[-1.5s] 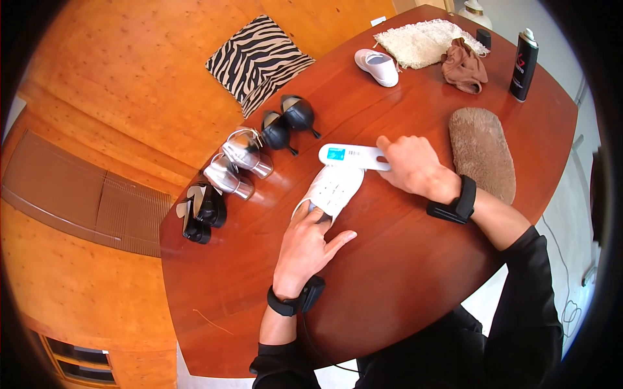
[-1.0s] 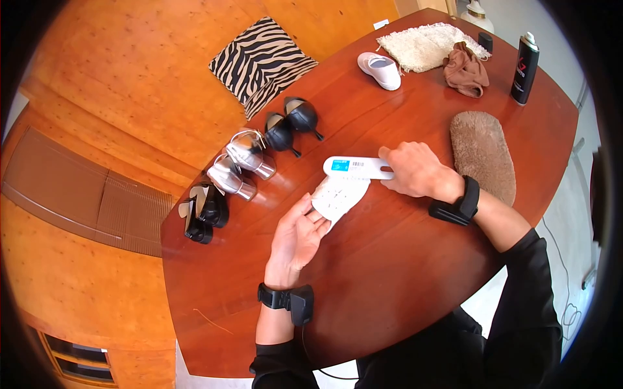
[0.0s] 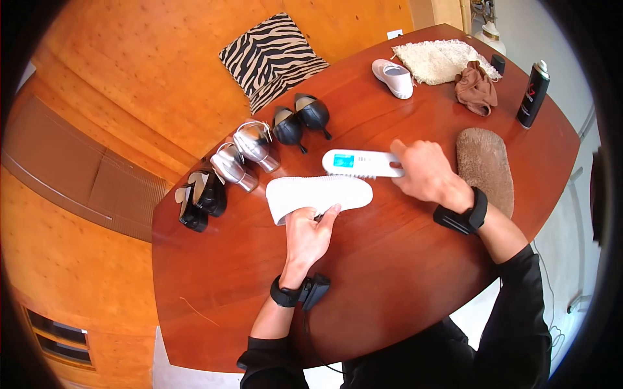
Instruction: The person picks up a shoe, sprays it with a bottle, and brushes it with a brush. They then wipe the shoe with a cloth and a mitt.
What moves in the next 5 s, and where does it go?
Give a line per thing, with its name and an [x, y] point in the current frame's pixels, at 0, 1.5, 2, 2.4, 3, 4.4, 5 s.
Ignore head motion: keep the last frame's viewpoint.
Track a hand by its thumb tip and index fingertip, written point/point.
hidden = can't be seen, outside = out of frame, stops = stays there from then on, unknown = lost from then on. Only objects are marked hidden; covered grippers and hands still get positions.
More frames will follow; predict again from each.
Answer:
white lace-up sneaker: [317, 195] [310, 193] [319, 205] [307, 204] [317, 220] [324, 203] [326, 201]
white shoe brush with blue label: [364, 163] [348, 206] [354, 179] [344, 201] [347, 201] [352, 189] [349, 202]
left hand: [336, 209]/[332, 203] [346, 219]/[347, 206] [331, 222]/[344, 204] [338, 217]/[344, 204] [345, 222]/[347, 210] [363, 218]/[346, 216] [366, 218]/[354, 214]
right hand: [398, 169]/[401, 159] [380, 193]/[385, 184] [385, 180]/[390, 172] [378, 193]/[384, 185] [393, 196]/[397, 190] [387, 189]/[386, 179] [384, 195]/[383, 185]

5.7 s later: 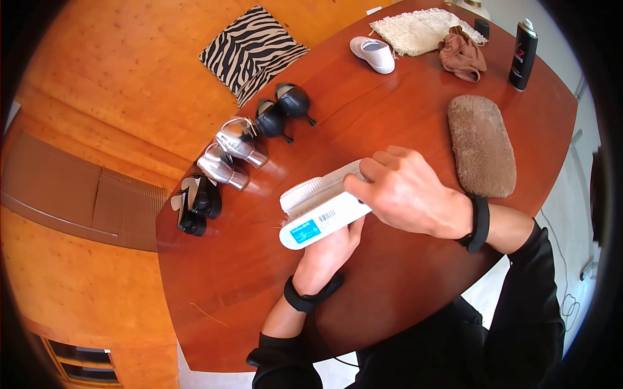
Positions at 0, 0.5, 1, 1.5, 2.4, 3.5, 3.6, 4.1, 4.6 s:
white lace-up sneaker: [319, 194] [319, 191] [313, 193] [320, 185] [326, 200] [331, 196] [333, 196] [336, 197] [341, 195]
white shoe brush with blue label: [329, 219] [346, 154] [342, 172] [352, 150] [355, 170] [375, 159] [372, 153] [358, 166] [360, 141]
left hand: [367, 208]/[358, 194] [352, 203]/[337, 209] [346, 199]/[333, 212] [338, 195]/[332, 202] [320, 194]/[307, 195] [341, 222]/[326, 226] [349, 230]/[331, 223] [372, 243]/[337, 228] [363, 248]/[344, 208]
right hand: [367, 190]/[367, 182] [379, 157]/[379, 146] [373, 170]/[376, 160] [382, 151]/[384, 144] [392, 166]/[387, 163] [410, 168]/[412, 159] [405, 163]/[408, 153] [390, 177]/[392, 164] [389, 159]/[393, 150]

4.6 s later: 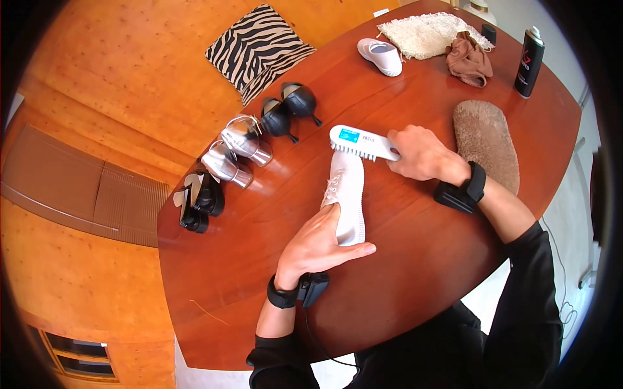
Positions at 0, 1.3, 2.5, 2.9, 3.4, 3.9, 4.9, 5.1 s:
white lace-up sneaker: [347, 196] [324, 197] [292, 184] [293, 179] [301, 176] [300, 178] [299, 167] [314, 164]
white shoe brush with blue label: [366, 143] [354, 165] [351, 192] [356, 162] [351, 183] [366, 163] [352, 140] [356, 124]
left hand: [367, 249]/[348, 209] [254, 202]/[325, 171] [212, 201]/[269, 163] [216, 196]/[271, 162] [221, 195]/[275, 161] [219, 200]/[266, 165] [272, 250]/[298, 167] [306, 250]/[326, 187]
right hand: [395, 162]/[399, 153] [391, 167]/[387, 157] [381, 157]/[381, 154] [378, 168]/[381, 156] [375, 170]/[380, 161] [388, 137]/[392, 133] [379, 149]/[390, 140] [376, 144]/[390, 134]

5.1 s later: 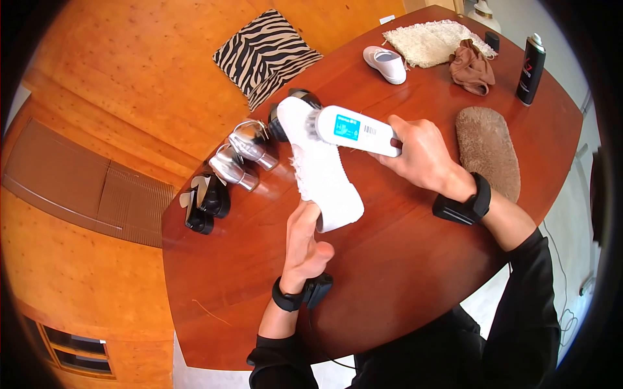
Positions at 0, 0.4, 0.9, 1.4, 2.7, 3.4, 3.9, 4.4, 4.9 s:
white lace-up sneaker: [319, 168] [334, 177] [352, 197] [355, 202] [356, 190] [353, 203] stops
white shoe brush with blue label: [360, 131] [369, 121] [366, 163] [359, 179] [375, 155] [353, 169] [315, 212] [373, 146] [373, 150]
left hand: [310, 250]/[330, 191] [366, 234]/[338, 210] [379, 240]/[357, 217] [380, 245]/[364, 212] [358, 209]/[353, 206] [379, 247]/[359, 240] [379, 248]/[362, 243] [378, 245]/[363, 243] [375, 244]/[365, 241]
right hand: [379, 151]/[393, 141] [391, 142]/[400, 134] [402, 169]/[396, 154] [393, 173]/[385, 163] [399, 162]/[401, 150] [376, 160]/[368, 152] [332, 188]/[316, 187] [400, 129]/[380, 127] [398, 133]/[379, 130]

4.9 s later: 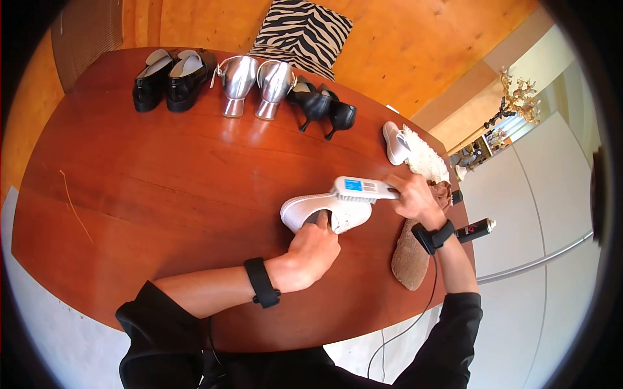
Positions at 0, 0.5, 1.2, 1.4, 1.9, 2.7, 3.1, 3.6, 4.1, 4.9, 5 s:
white lace-up sneaker: [329, 210] [325, 209] [328, 209] [327, 210] [327, 211] [326, 211] [326, 210] [327, 212] [329, 206] [337, 194] [336, 193]
white shoe brush with blue label: [368, 190] [282, 200] [370, 187] [393, 189] [310, 190] [335, 185] [380, 182] [296, 197] [370, 165] [360, 185] [365, 181]
right hand: [396, 197]/[386, 184] [321, 192]/[310, 181] [397, 193]/[394, 183] [415, 196]/[414, 188] [344, 184]/[338, 172] [366, 183]/[361, 172] [402, 188]/[399, 178] [327, 188]/[325, 179] [391, 183]/[389, 175] [376, 209]/[380, 200] [381, 206]/[383, 198]

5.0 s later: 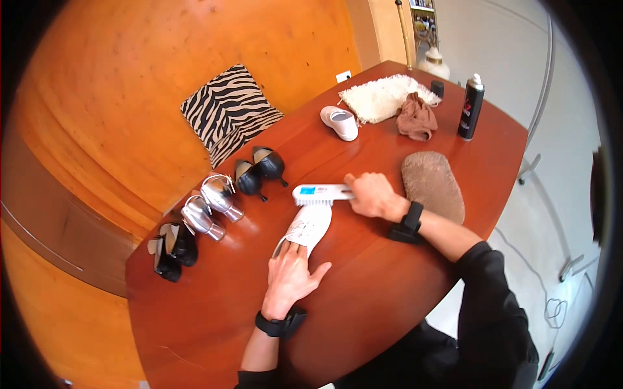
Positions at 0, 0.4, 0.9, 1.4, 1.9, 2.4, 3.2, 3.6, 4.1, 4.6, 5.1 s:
white shoe brush with blue label: [324, 194] [330, 189] [321, 209] [324, 207] [326, 202] [318, 215] [317, 219] [317, 213] [318, 217] [329, 196] [315, 226]
right hand: [355, 196]/[353, 187] [360, 197]/[357, 191] [347, 216]/[342, 199] [352, 214]/[353, 202] [351, 216]/[351, 201] [346, 230]/[344, 215] [346, 231]/[342, 217] [346, 227]/[343, 213] [348, 229]/[344, 215] [354, 215]/[352, 199] [348, 237]/[338, 222]

